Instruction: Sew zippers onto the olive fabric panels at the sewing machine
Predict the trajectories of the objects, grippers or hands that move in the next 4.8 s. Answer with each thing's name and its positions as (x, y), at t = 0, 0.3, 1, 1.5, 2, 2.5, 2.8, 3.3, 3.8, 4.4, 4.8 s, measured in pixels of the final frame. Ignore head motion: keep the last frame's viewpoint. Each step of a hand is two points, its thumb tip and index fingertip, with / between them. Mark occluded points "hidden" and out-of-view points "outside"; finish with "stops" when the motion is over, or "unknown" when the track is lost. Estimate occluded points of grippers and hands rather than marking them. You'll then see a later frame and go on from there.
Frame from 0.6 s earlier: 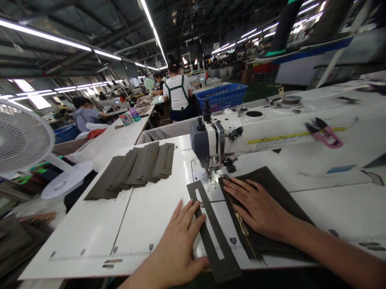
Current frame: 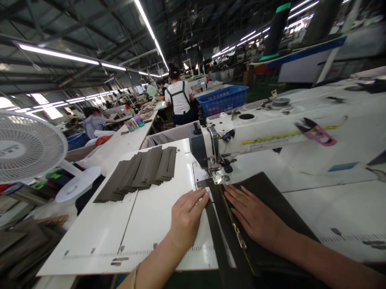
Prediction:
olive fabric panel with gold zipper: (268, 217) (269, 213) (267, 203) (266, 204) (266, 204) (265, 206) (261, 200) (251, 187) (253, 187) (252, 189) (250, 187)
slotted olive strip: (223, 233) (241, 230) (234, 224) (228, 215) (228, 216) (232, 222) (227, 214) (223, 205) (223, 203) (225, 207) (222, 203)
left hand: (202, 204)/(211, 196) (221, 202)/(225, 199) (220, 200)/(225, 197) (215, 203)/(225, 195) (213, 201)/(223, 195) (219, 202)/(225, 197) (217, 196)/(221, 193) (213, 188)/(217, 185) (212, 187)/(217, 184) (214, 188)/(216, 185) (214, 184)/(216, 184)
right hand: (234, 210)/(223, 195) (236, 212)/(222, 194) (236, 207)/(220, 189) (229, 209)/(221, 186) (231, 212)/(222, 185) (236, 210)/(220, 192) (233, 206)/(217, 189) (230, 198)/(213, 182) (229, 196)/(213, 182) (230, 196)/(215, 181) (223, 191)/(211, 180)

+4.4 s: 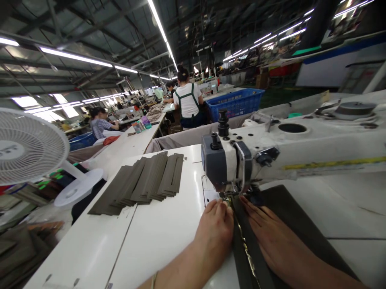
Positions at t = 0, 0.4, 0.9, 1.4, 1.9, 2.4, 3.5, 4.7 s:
olive fabric panel with gold zipper: (289, 229) (284, 223) (289, 240) (294, 242) (286, 225) (274, 210) (270, 206) (272, 213)
slotted olive strip: (245, 245) (242, 238) (241, 243) (244, 240) (242, 223) (236, 209) (240, 216) (236, 214)
left hand: (231, 215)/(233, 211) (230, 210)/(233, 210) (223, 222)/(233, 214) (236, 245)/(243, 237) (232, 227)/(238, 224) (229, 208)/(232, 209) (230, 227)/(238, 222) (233, 234)/(242, 232)
right hand: (252, 230)/(232, 207) (243, 220)/(226, 203) outside/(252, 286) outside/(251, 283) (271, 275)/(245, 262) (251, 237)/(236, 235) (242, 203)/(238, 204) (251, 245)/(236, 238)

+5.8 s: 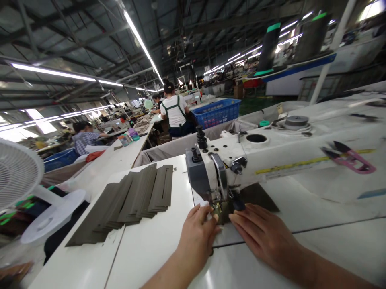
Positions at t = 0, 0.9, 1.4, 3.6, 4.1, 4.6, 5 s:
olive fabric panel with gold zipper: (250, 199) (253, 197) (252, 195) (262, 226) (274, 240) (277, 250) (273, 246)
slotted olive strip: (221, 210) (219, 208) (218, 207) (255, 226) (249, 208) (257, 207) (252, 200)
left hand: (219, 223)/(220, 218) (217, 214)/(218, 216) (215, 212)/(216, 214) (240, 272)/(244, 261) (280, 267)/(292, 253) (216, 218)/(220, 215) (211, 209)/(215, 213)
right hand: (236, 221)/(226, 216) (229, 209)/(222, 214) (230, 208)/(222, 211) unknown

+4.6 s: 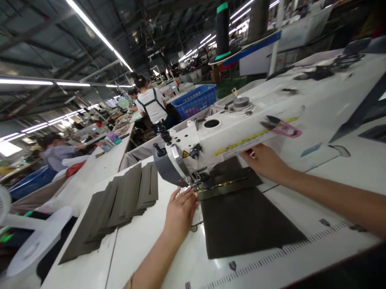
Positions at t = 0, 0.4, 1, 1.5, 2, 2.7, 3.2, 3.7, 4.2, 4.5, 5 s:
olive fabric panel with gold zipper: (244, 215) (242, 212) (239, 214) (239, 213) (237, 212) (236, 209) (232, 210) (233, 219) (222, 233) (223, 227) (237, 216)
slotted olive strip: (228, 185) (224, 179) (227, 178) (225, 176) (224, 173) (221, 174) (223, 174) (212, 220) (212, 209) (210, 208) (224, 212)
left hand: (196, 203)/(199, 199) (191, 196)/(196, 198) (198, 204)/(200, 202) (197, 200)/(200, 200) (197, 198)/(199, 198) (196, 196)/(198, 199) (196, 197)/(198, 198) (198, 232)/(204, 223) (212, 214)/(213, 209) (210, 209)/(210, 207) (190, 207)/(195, 210)

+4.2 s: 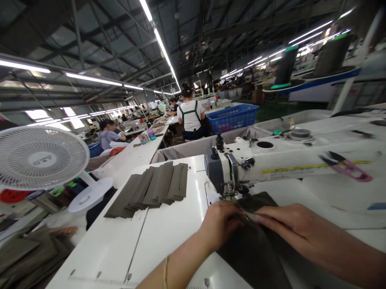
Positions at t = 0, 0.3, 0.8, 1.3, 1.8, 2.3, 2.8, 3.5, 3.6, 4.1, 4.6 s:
olive fabric panel with gold zipper: (256, 241) (258, 236) (271, 235) (277, 243) (283, 248) (282, 248) (284, 247) (282, 251) (279, 247) stops
slotted olive strip: (249, 217) (246, 215) (257, 227) (243, 242) (245, 245) (247, 247) (248, 246) (244, 246) (242, 243) (242, 243) (248, 244)
left hand: (243, 224)/(246, 219) (241, 218)/(242, 216) (221, 210)/(226, 214) (227, 223)/(232, 221) (228, 225)/(231, 222) (231, 218)/(238, 217) (225, 215)/(228, 216) (229, 221)/(232, 222) stops

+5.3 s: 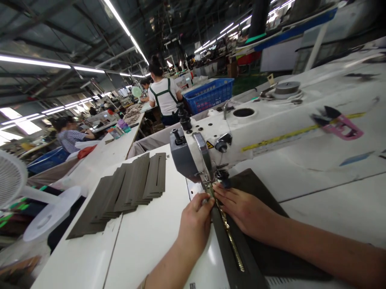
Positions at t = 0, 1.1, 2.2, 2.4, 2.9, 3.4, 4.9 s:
olive fabric panel with gold zipper: (268, 229) (264, 228) (263, 218) (264, 216) (260, 215) (262, 214) (246, 196)
slotted olive strip: (231, 237) (234, 235) (226, 226) (228, 224) (226, 223) (226, 224) (221, 211)
left hand: (209, 206)/(217, 201) (214, 206)/(219, 204) (210, 210)/(214, 211) (212, 211)/(213, 214) (209, 209)/(213, 213) (214, 210)/(219, 207) (208, 209)/(213, 199)
right hand: (226, 204)/(212, 195) (225, 203)/(213, 194) (253, 262)/(227, 249) (250, 263)/(228, 248) (249, 260)/(226, 244) (253, 268)/(230, 251) (219, 195)/(214, 193)

